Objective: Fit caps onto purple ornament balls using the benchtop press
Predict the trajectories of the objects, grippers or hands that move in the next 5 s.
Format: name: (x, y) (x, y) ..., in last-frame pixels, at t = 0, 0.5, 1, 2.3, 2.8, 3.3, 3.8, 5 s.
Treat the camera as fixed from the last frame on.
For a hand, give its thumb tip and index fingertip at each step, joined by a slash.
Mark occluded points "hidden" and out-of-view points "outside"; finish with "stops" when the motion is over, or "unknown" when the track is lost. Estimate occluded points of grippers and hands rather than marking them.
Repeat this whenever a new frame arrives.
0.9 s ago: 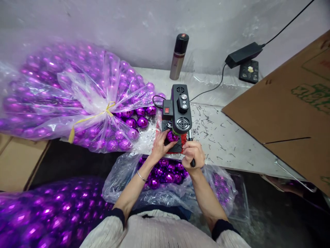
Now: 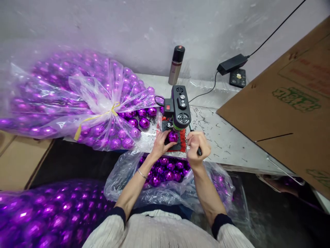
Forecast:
shiny purple ornament ball: hidden hidden hidden (158, 131) (169, 133) (172, 136) (172, 137) hidden
press lever with black handle: (199, 149) (197, 151) (197, 152) (199, 148) (198, 150) (198, 151) (192, 154) (196, 153)
left hand: (176, 143)/(171, 132) (170, 175)/(173, 166) (167, 160)/(170, 157) (157, 130)/(158, 127) (172, 139)/(167, 128) (176, 141)/(171, 129) (175, 142)/(171, 130) (159, 135)/(158, 127)
right hand: (192, 139)/(186, 146) (192, 139)/(185, 146) (191, 140)/(185, 147) (193, 136)/(187, 145) (192, 137)/(187, 146) (191, 138)/(186, 146) (187, 145)/(183, 149) (191, 140)/(185, 149)

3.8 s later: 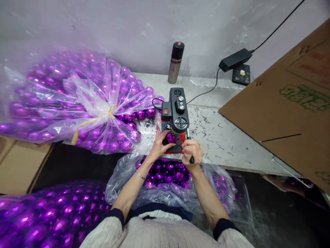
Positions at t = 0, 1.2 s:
left hand: (175, 143)/(171, 131) (158, 137)/(157, 128)

